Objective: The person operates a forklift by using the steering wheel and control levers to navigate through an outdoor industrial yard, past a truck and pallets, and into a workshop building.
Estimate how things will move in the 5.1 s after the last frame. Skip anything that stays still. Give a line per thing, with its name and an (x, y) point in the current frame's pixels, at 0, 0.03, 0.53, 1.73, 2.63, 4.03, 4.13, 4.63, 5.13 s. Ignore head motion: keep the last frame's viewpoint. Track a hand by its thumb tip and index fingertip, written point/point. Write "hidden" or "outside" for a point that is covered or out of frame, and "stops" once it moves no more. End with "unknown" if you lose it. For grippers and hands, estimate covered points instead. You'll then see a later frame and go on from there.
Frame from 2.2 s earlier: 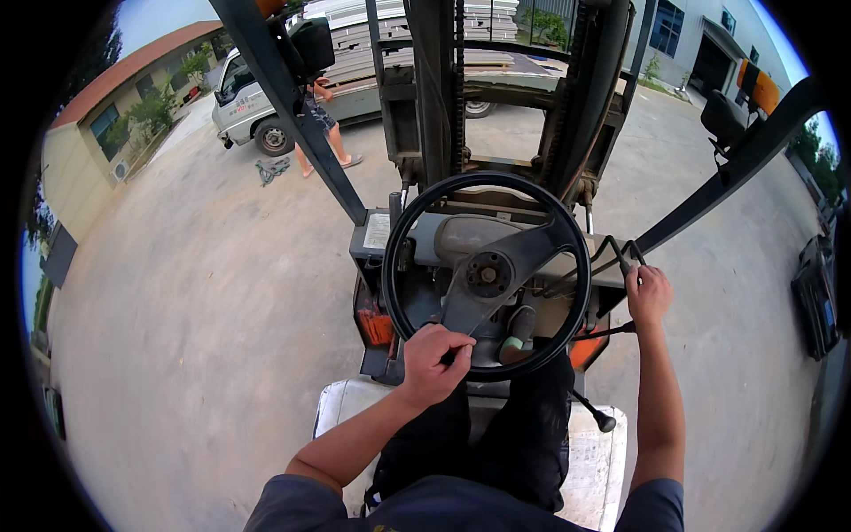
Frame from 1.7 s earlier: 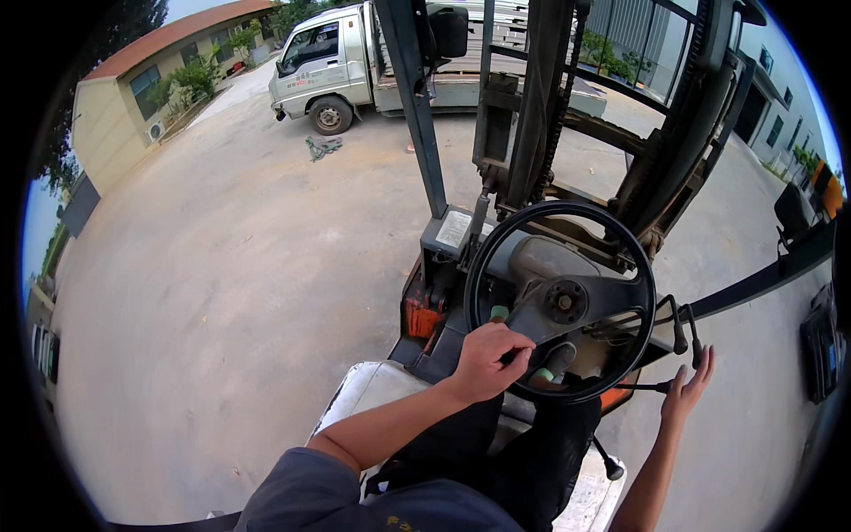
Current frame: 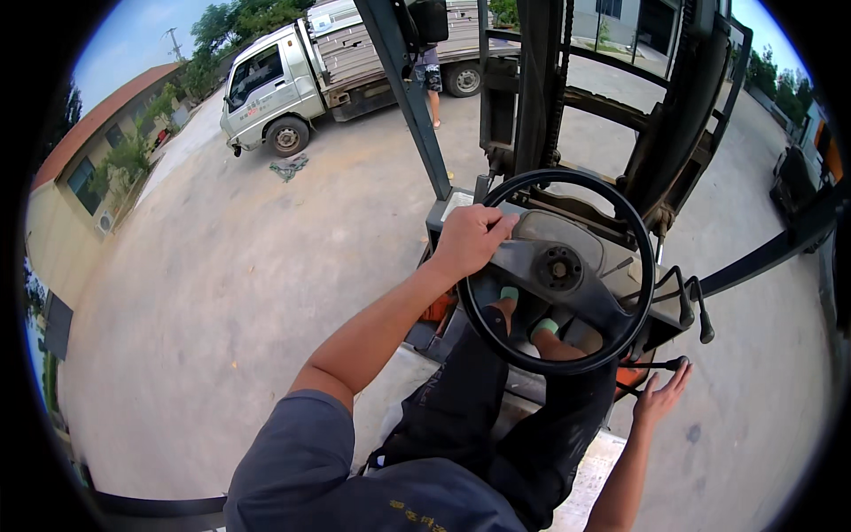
black steering wheel: (557, 270) (555, 271) (561, 275) (565, 285) (560, 266) (590, 221) (595, 215) (579, 183) (633, 213)
bent hydraulic lift lever: (686, 314) (686, 314) (686, 314) (694, 300) (693, 293) (704, 306) (709, 302) (689, 269) (729, 290)
bent hydraulic tilt lever: (706, 329) (706, 329) (706, 329) (706, 329) (706, 329) (704, 260) (706, 254) (687, 208) (709, 217)
left hand: (523, 197)/(510, 215) (529, 187)/(515, 206) (662, 339)/(646, 339) (640, 180)/(630, 191) (621, 159)/(610, 170) (572, 158)/(565, 166) (575, 159)/(569, 166) (548, 204)/(542, 208) (707, 236)/(699, 235)
right hand: (659, 372)/(686, 357) (659, 372)/(686, 357) (676, 354)/(693, 344) (703, 283)/(710, 317) (698, 276)/(707, 308) (700, 293)/(711, 293) (702, 291)/(714, 292) (682, 267)/(699, 257) (718, 275)/(725, 282)

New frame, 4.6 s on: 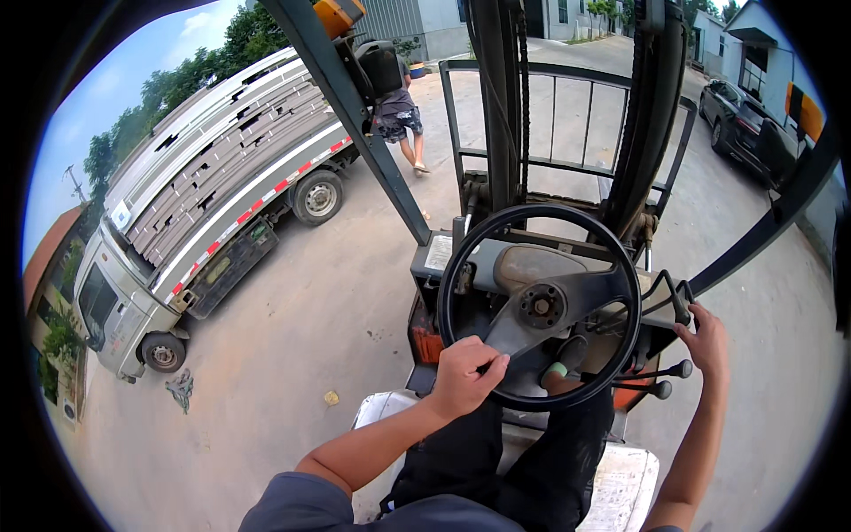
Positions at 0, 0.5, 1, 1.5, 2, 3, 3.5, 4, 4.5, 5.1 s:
black steering wheel: (540, 307) (605, 284) (620, 262) (615, 235) (611, 202) (575, 149) (562, 142) stops
bent hydraulic lift lever: (682, 314) (723, 302) (716, 282) (701, 245) (701, 245) (701, 245) (648, 193) (643, 190) (638, 185) (639, 183)
bent hydraulic tilt lever: (693, 302) (708, 279) (718, 260) (697, 196) (697, 196) (650, 128) (634, 122) stops
left hand: (509, 354)/(502, 361) (701, 282)/(690, 284) (618, 168)/(621, 168) (643, 156)/(644, 155) (653, 248)/(661, 234) (547, 144)/(542, 123) (534, 134)/(532, 129) (534, 141)/(531, 138) (534, 152)/(530, 145) (537, 153)/(533, 147)
right hand: (677, 326)/(693, 302) (711, 298)/(719, 299) (715, 279)/(721, 284) (709, 252)/(712, 246) (704, 229)/(705, 215) (665, 192)/(675, 175) (650, 182)/(649, 173) (646, 181)/(645, 173) stops

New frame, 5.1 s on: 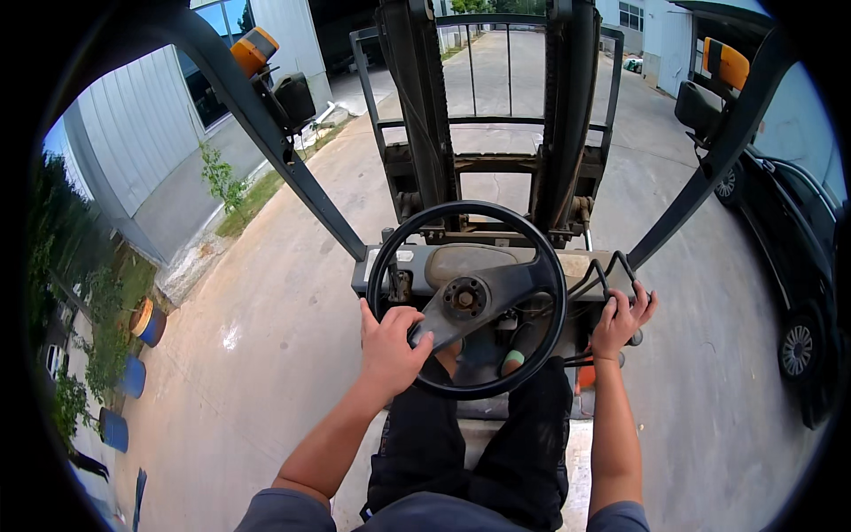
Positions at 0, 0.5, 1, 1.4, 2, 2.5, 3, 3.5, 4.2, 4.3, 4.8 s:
black steering wheel: (465, 299) (465, 297) (466, 296) (455, 286) (463, 279) (483, 291) (479, 307) (488, 308) (494, 304) (500, 306) (506, 300)
bent hydraulic lift lever: (608, 298) (608, 290) (610, 290) (596, 285) (600, 285) (629, 304) (629, 304) (643, 299) (644, 287) stops
bent hydraulic tilt lever: (636, 286) (633, 286) (634, 288) (636, 270) (644, 271) (628, 274) (622, 290) (633, 304) (621, 288) stops
left hand: (429, 334)/(422, 318) (517, 370)/(522, 352) (582, 239)/(580, 238) (443, 174)/(446, 177) (397, 257)/(401, 259) (461, 333)/(461, 327) (483, 358)/(481, 355) (509, 372)/(509, 369) (454, 217)/(455, 217) (477, 192)/(476, 195) (577, 196)/(575, 201)
right hand: (616, 298)/(612, 290) (611, 291)/(612, 283) (611, 291)/(617, 284) (595, 281)/(600, 276) (609, 282)/(613, 262) (639, 300)/(644, 267) (645, 304)/(646, 272) (651, 298)/(649, 288) (650, 281)/(654, 285) (650, 281)/(653, 285) (648, 282)/(648, 275)

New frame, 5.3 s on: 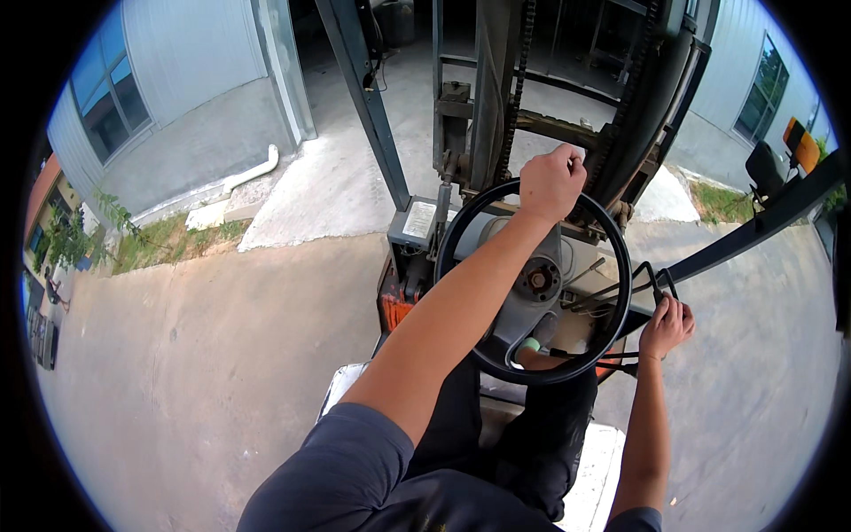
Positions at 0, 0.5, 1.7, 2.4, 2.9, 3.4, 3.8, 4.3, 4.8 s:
black steering wheel: (535, 279) (535, 277) (534, 281) (536, 276) (530, 278) (547, 280) (557, 277) (569, 249) (541, 279)
bent hydraulic tilt lever: (674, 295) (683, 296) (676, 296) (680, 291) (664, 296) (686, 296) (691, 298) (686, 268) (669, 306)
left hand: (579, 158)/(577, 158) (595, 167)/(592, 164) (600, 362)/(600, 358) (617, 190)/(615, 189) (625, 358)/(622, 354) (487, 300)/(495, 293) (479, 231)/(483, 227) (591, 170)/(590, 166) (613, 378)/(614, 371)
right hand: (665, 295)/(665, 289) (661, 292)/(661, 286) (660, 297)/(662, 291) (663, 294)/(664, 289) (667, 299)/(668, 293) (665, 301)/(669, 290) (662, 315)/(670, 294) stops

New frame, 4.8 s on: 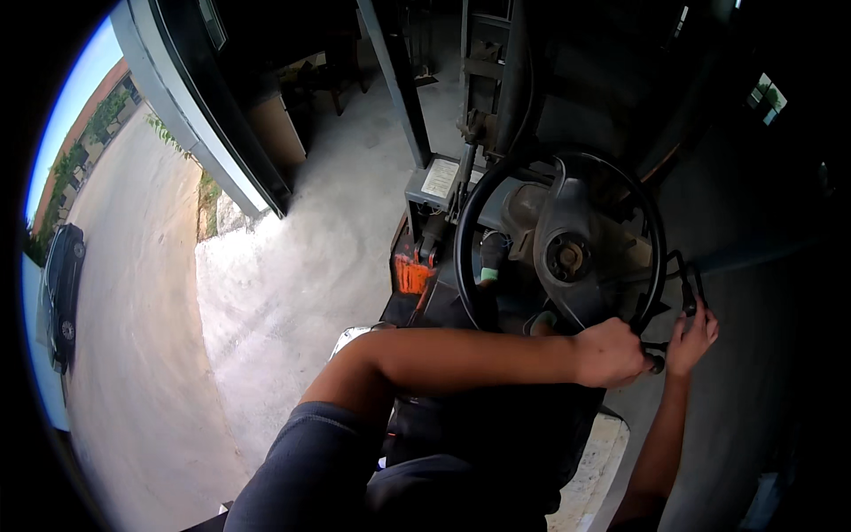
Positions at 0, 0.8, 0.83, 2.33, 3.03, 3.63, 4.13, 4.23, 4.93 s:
black steering wheel: (565, 255) (600, 239) (602, 237) (570, 213) stops
bent hydraulic lift lever: (689, 302) (701, 267) (703, 267) (716, 249) (726, 262) (716, 253) (716, 264) stops
bent hydraulic tilt lever: (702, 302) (732, 236) stops
left hand: (631, 370)/(632, 363) (534, 267)/(536, 258) (541, 283)/(544, 274) (431, 203)/(429, 190) (411, 187)/(411, 174) (398, 197)/(401, 186) (390, 191)/(391, 178) (389, 192)/(390, 178) (373, 192)/(373, 176)
right hand: (684, 312)/(697, 293) (694, 265)/(704, 265) (693, 263)/(703, 266) (709, 240)/(729, 285) (728, 263)/(736, 310) (713, 253)/(725, 301) (626, 322)/(631, 307) (594, 297)/(599, 285) (543, 235)/(537, 226)

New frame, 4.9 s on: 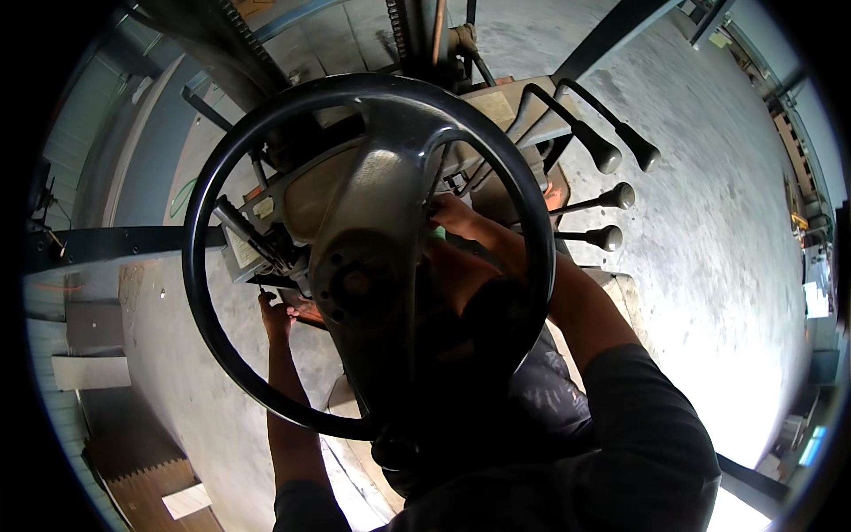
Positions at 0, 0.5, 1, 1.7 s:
black steering wheel: (362, 270) (362, 270) (362, 270) (577, 139)
black-knobbed gear lever: (605, 238) (605, 238) (573, 221) hidden
left hand: (284, 299)/(272, 290) (278, 302)/(265, 292) (267, 344)/(247, 326) (463, 446)/(467, 449)
right hand: (421, 210)/(410, 207) (406, 217)/(406, 206) (545, 238)/(551, 230) (562, 60)/(527, 49)

